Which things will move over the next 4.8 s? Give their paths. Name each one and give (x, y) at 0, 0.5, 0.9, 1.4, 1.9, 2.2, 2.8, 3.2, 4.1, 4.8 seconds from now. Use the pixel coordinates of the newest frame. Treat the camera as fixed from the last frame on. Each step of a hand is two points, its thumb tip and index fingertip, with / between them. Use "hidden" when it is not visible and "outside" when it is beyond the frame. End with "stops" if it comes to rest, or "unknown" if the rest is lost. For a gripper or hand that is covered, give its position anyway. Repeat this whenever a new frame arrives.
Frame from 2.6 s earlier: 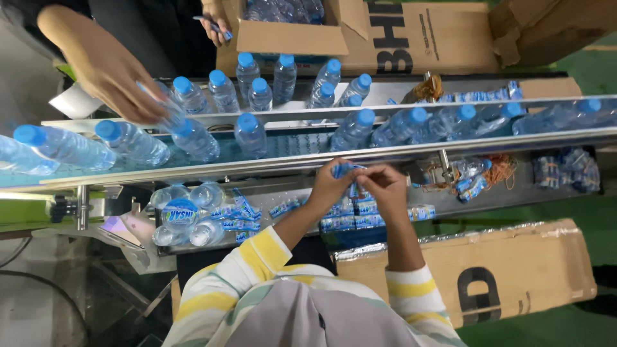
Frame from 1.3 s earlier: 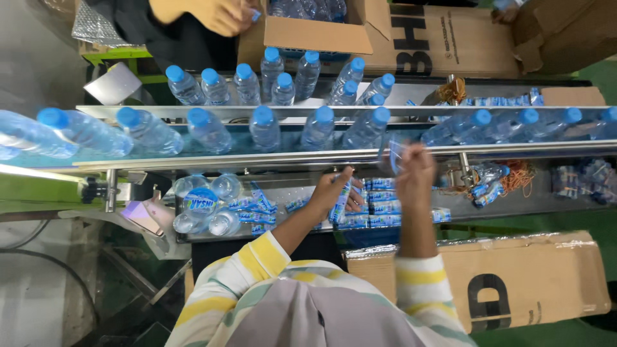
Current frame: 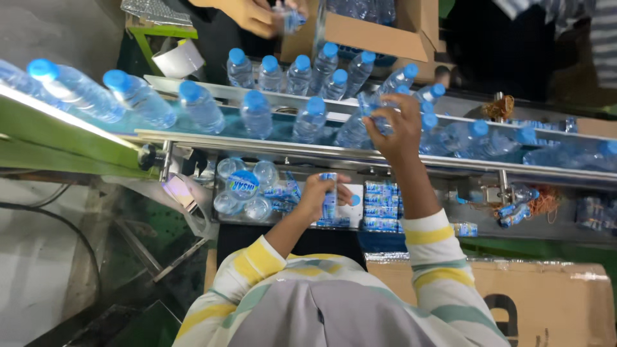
bundle of blue label sleeves: (329, 196) (332, 187) (321, 196) (327, 183) (309, 193) (311, 189) (329, 191) (326, 201) (342, 204) (345, 203)
blue label sleeve: hidden (340, 173) (387, 120) hidden hidden hidden hidden hidden hidden hidden
blue label sleeve: hidden hidden hidden (330, 172) (359, 121) (373, 122) hidden hidden hidden hidden
blue label sleeve: hidden hidden hidden hidden hidden hidden (334, 178) (406, 134) hidden hidden
blue label sleeve: hidden hidden hidden hidden hidden hidden hidden hidden (373, 189) (463, 130)
left hand: (338, 187)/(349, 180) (352, 167)/(345, 175) (329, 186)/(338, 179) (338, 169)/(335, 175) (315, 180)/(324, 177) (324, 171)/(327, 170) (339, 170)/(337, 179) (338, 172)/(343, 185) (361, 183)/(360, 188) (357, 191)/(364, 185)
right hand: (364, 115)/(375, 115) (339, 177)/(344, 177) (375, 116)/(383, 101) (332, 178)/(341, 169) (345, 121)/(343, 116) (354, 128)/(393, 93) (331, 188)/(340, 177) (398, 124)/(394, 124) (389, 179)/(388, 188) (450, 122)/(469, 114)

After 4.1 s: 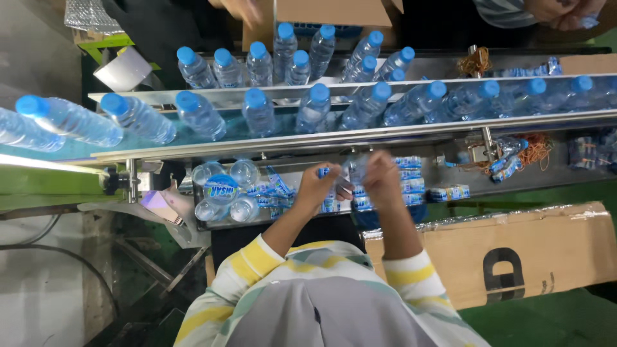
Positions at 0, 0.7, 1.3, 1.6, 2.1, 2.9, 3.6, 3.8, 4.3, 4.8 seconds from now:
bundle of blue label sleeves: (328, 191) (330, 189) (320, 181) (307, 176) (307, 191) (337, 175) (330, 190) (333, 188) (335, 186) (340, 182)
blue label sleeve: (355, 171) (438, 93) hidden hidden hidden hidden hidden hidden hidden hidden
blue label sleeve: hidden hidden hidden hidden hidden (353, 169) (404, 99) (420, 97) hidden hidden
left hand: (342, 167)/(344, 171) (339, 175)/(346, 167) (329, 165)/(328, 169) (316, 158)/(316, 164) (304, 158)/(320, 172) (352, 162)/(344, 164) (338, 177)/(341, 174) (340, 180)/(342, 158) (343, 168)/(344, 172) (348, 165)/(348, 174)
right hand: (370, 158)/(370, 167) (424, 86)/(441, 75) (437, 104)/(503, 92) (361, 143)/(350, 162) (384, 109)/(386, 110) (357, 170)/(370, 159) (391, 94)/(396, 90) (408, 85)/(408, 86) (410, 94)/(452, 64) (434, 117)/(491, 101)

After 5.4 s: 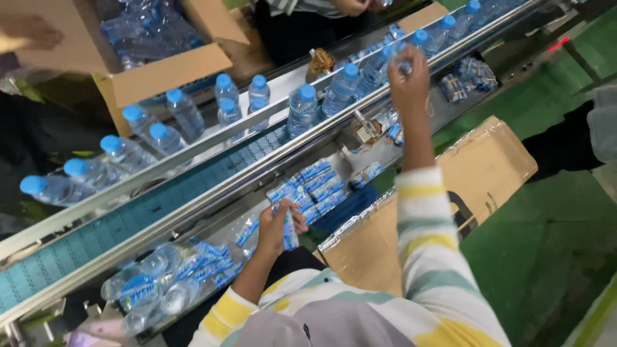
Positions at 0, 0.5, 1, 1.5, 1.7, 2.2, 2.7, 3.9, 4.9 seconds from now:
bundle of blue label sleeves: (287, 227) (297, 219) (310, 212) (308, 210) (306, 212) (305, 217) (304, 244) (266, 279) (270, 273)
blue label sleeve: (400, 60) (412, 52) hidden hidden hidden hidden hidden hidden hidden
left hand: (286, 200)/(299, 208) (298, 193)/(308, 204) (313, 187)/(321, 199) (313, 186)/(321, 196) (309, 187)/(318, 197) (309, 194)/(317, 203) (312, 218)/(318, 230) (266, 249)/(276, 259) (270, 243)/(279, 255)
right hand: (393, 61)/(396, 62) (407, 41)/(409, 43) (404, 55)/(445, 21) (368, 80)/(412, 34) (389, 63)/(422, 33) (397, 70)/(446, 40) (335, 263)/(349, 242) (328, 266)/(339, 244) (328, 267)/(339, 244)

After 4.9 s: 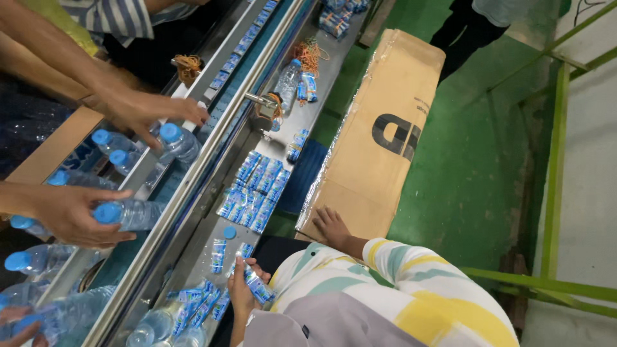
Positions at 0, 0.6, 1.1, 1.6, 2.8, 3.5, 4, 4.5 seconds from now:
bundle of blue label sleeves: (255, 282) (258, 279) (258, 279) (260, 275) (253, 217) (258, 209) (252, 227) (235, 243)
blue label sleeve: hidden hidden hidden hidden (263, 201) (236, 42) (190, 117) hidden
left hand: (239, 257)/(254, 262) (242, 254)/(258, 259) (243, 253)/(258, 259) (245, 250)/(262, 255) (258, 201)/(249, 204) (246, 189)/(255, 187) (247, 212)/(245, 201) (219, 217)/(232, 224)
right hand: (314, 242)/(312, 217) (313, 242)/(312, 217) (316, 242)/(313, 218) (316, 243)/(313, 219) (263, 205)/(259, 198) (244, 45)/(249, 45) (183, 124)/(170, 111) (204, 115)/(212, 55)

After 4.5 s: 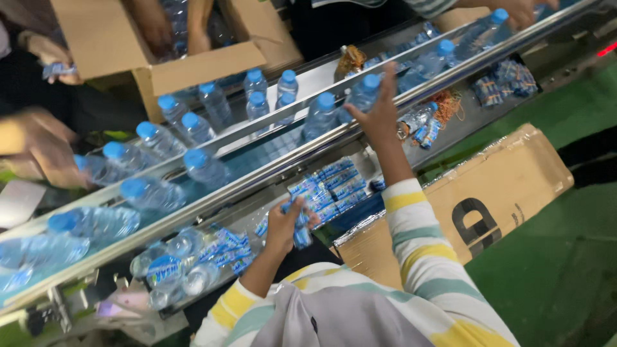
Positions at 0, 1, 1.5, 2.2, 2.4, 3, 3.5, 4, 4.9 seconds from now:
bundle of blue label sleeves: (300, 227) (272, 234) (274, 240) (273, 243) (280, 234) (294, 225) (313, 206) (312, 201) (330, 182)
left hand: (303, 197)/(305, 209) (269, 217)/(280, 216) (276, 222)/(280, 212) (268, 216)/(278, 224) (277, 208)/(286, 221) (291, 199)/(302, 213) (314, 182)/(323, 198) (308, 165)/(326, 180) (336, 162)/(335, 172)
right hand: (341, 105)/(390, 65) (252, 120)/(253, 118) (288, 118)/(301, 92) (336, 95)/(374, 64) (345, 88)/(382, 60) (380, 77)/(415, 40) (393, 77)/(450, 41) (357, 122)/(361, 125) (350, 161)/(355, 163)

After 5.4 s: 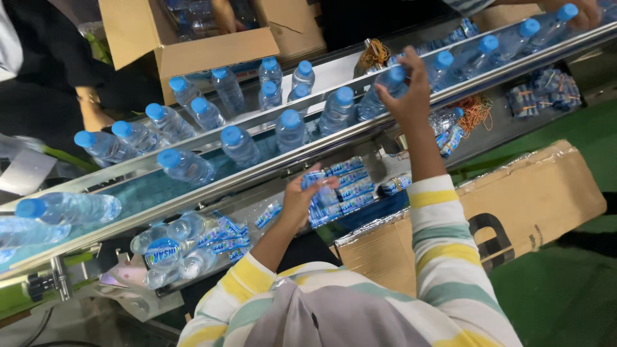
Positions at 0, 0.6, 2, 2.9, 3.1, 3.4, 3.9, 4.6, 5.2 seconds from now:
bundle of blue label sleeves: (323, 196) (341, 178) (333, 181) (329, 192) (329, 191) (330, 187) (311, 195) (308, 194) (300, 205)
left hand: (325, 180)/(319, 164) (343, 164)/(340, 174) (337, 162)/(334, 152) (331, 181)/(322, 157) (338, 177)/(331, 156) (333, 169)/(327, 152) (313, 164)/(317, 154) (313, 185)/(305, 161) (299, 191)/(305, 174)
right hand: (377, 87)/(398, 59) (348, 170)/(350, 165) (338, 175)/(341, 170) (380, 94)/(412, 60) (386, 86)/(446, 41) (397, 84)/(461, 49) (340, 108)/(342, 113) (344, 104)/(395, 69) (310, 119)/(308, 116)

